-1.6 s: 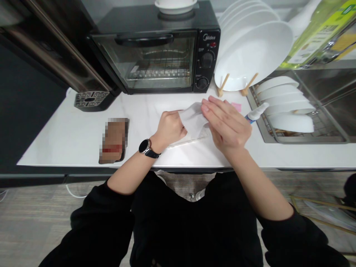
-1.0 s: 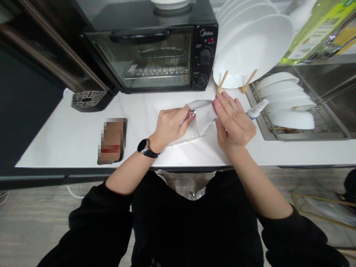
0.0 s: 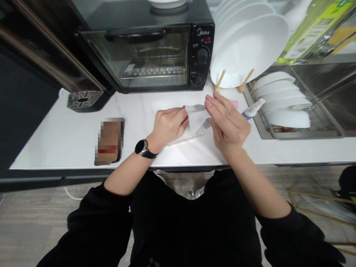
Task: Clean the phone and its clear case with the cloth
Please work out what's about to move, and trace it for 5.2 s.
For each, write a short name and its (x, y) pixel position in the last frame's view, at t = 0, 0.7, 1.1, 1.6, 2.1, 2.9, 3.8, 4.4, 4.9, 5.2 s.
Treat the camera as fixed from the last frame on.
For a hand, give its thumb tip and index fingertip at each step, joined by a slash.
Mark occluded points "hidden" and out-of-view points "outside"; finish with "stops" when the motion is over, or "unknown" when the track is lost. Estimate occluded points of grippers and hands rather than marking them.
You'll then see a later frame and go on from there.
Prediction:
lilac smartphone: (195, 115) (194, 113) (197, 112) (190, 113) (188, 112) (203, 100) (186, 107) (190, 105) (187, 108) (182, 104)
light grey cleaning cloth: (199, 119) (216, 106) (220, 109) (202, 114) (204, 113) (207, 108) (187, 105) (188, 116) (187, 108) (182, 122)
left hand: (189, 118)/(185, 124) (200, 121)/(194, 110) (197, 117)/(191, 115) (191, 112)/(187, 117) (187, 112)/(185, 117) (185, 113)/(186, 120) (176, 89)/(200, 100) (183, 94)/(205, 104) (177, 92)/(198, 98) (175, 90)/(200, 102)
right hand: (211, 116)/(198, 100) (222, 100)/(214, 91) (225, 104)/(218, 95) (206, 114)/(199, 98) (209, 115)/(207, 90) (204, 103)/(205, 87) (191, 110)/(187, 92) (174, 135)/(179, 105) (173, 133)/(176, 105) (169, 152)/(173, 129)

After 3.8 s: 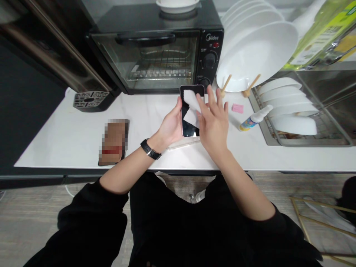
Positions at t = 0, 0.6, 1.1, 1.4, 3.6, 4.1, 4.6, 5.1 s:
lilac smartphone: (192, 111) (196, 109) (193, 111) (188, 107) (196, 135) (194, 133) (191, 136) (190, 132)
light grey cleaning cloth: (193, 108) (194, 120) (193, 112) (188, 125) (208, 121) (203, 116) (199, 122) (195, 124)
left hand: (183, 92)/(206, 104) (190, 97)/(211, 108) (184, 96)/(204, 102) (182, 93)/(206, 106) (191, 105)/(205, 106) (189, 101)/(203, 102) (190, 102)/(206, 104) (186, 102)/(202, 103)
right hand: (197, 114)/(193, 96) (179, 138)/(185, 109) (178, 137)/(182, 109) (174, 155)/(178, 132) (192, 154)/(192, 118) (188, 151)/(190, 116) (185, 158)/(186, 120) (183, 156)/(183, 122)

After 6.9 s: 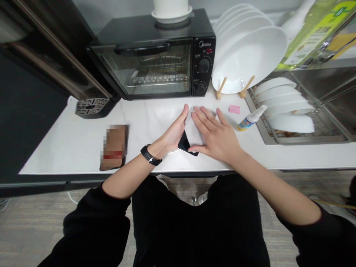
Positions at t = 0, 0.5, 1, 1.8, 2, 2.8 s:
lilac smartphone: (189, 138) (191, 138) (189, 136) (194, 123) (192, 128) (192, 119)
light grey cleaning cloth: (196, 126) (197, 127) (198, 126) (193, 138) (193, 131) (190, 141)
left hand: (187, 103)/(200, 106) (188, 103)/(204, 108) (190, 103)/(201, 104) (188, 103)/(204, 106) (188, 105)/(202, 108) (180, 100)/(194, 101)
right hand: (186, 153)/(189, 114) (187, 151)/(191, 114) (185, 153)/(191, 116) (187, 165)/(190, 129) (181, 152)/(185, 120) (184, 155)/(179, 134)

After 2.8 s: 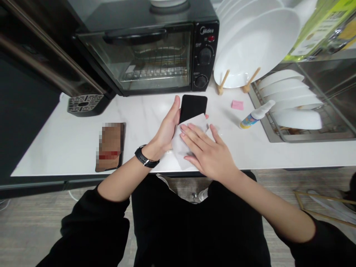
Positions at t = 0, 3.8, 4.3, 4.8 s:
light grey cleaning cloth: (190, 139) (187, 140) (189, 130) (188, 128)
left hand: (178, 95)/(194, 96) (175, 94)/(191, 96) (176, 95)/(187, 95) (177, 97)/(186, 96)
right hand: (183, 155)/(178, 132) (178, 160)/(180, 132) (172, 152)/(176, 126) (172, 150)/(178, 119)

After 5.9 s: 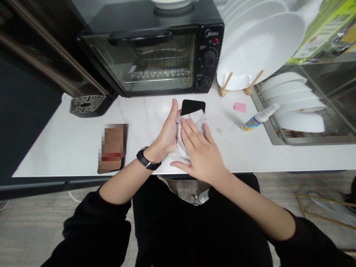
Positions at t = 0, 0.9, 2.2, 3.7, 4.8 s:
lilac smartphone: (192, 116) (188, 147) (168, 127) (199, 137) (194, 142)
light grey cleaning cloth: (189, 133) (196, 123) (241, 157) (249, 159) (249, 159)
clear phone case: hidden hidden (197, 139) (187, 130) (191, 133)
left hand: (175, 97)/(192, 100) (183, 100)/(191, 100) (149, 116)/(166, 105) (190, 144)/(177, 127) (183, 130)/(182, 128)
right hand: (173, 160)/(181, 126) (182, 143)/(193, 111) (225, 157)/(229, 131) (196, 155)/(209, 138) (200, 166)/(196, 153)

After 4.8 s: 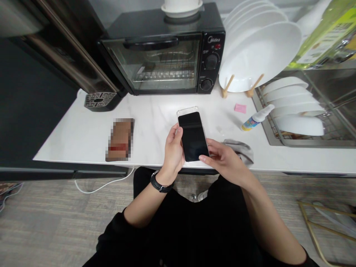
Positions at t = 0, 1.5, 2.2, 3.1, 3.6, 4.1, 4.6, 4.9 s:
lilac smartphone: (193, 136) (190, 128) (194, 122) (193, 126) (192, 122) (191, 121) stops
light grey cleaning cloth: (239, 151) (239, 151) (208, 120) (189, 123) (181, 135) (183, 140) (190, 127) (194, 130)
left hand: (184, 125)/(183, 124) (182, 122)/(189, 113) (183, 105)/(203, 109) (184, 107)/(203, 111) (183, 106)/(202, 110) (182, 105)/(202, 109) (182, 107)/(203, 111) (183, 104)/(195, 103)
right hand: (197, 157)/(194, 147) (195, 150)/(190, 148) (215, 129)/(207, 122) (178, 161)/(183, 120) (180, 174)/(178, 130) (185, 176)/(181, 134) (186, 152)/(181, 126) (193, 140)/(187, 115)

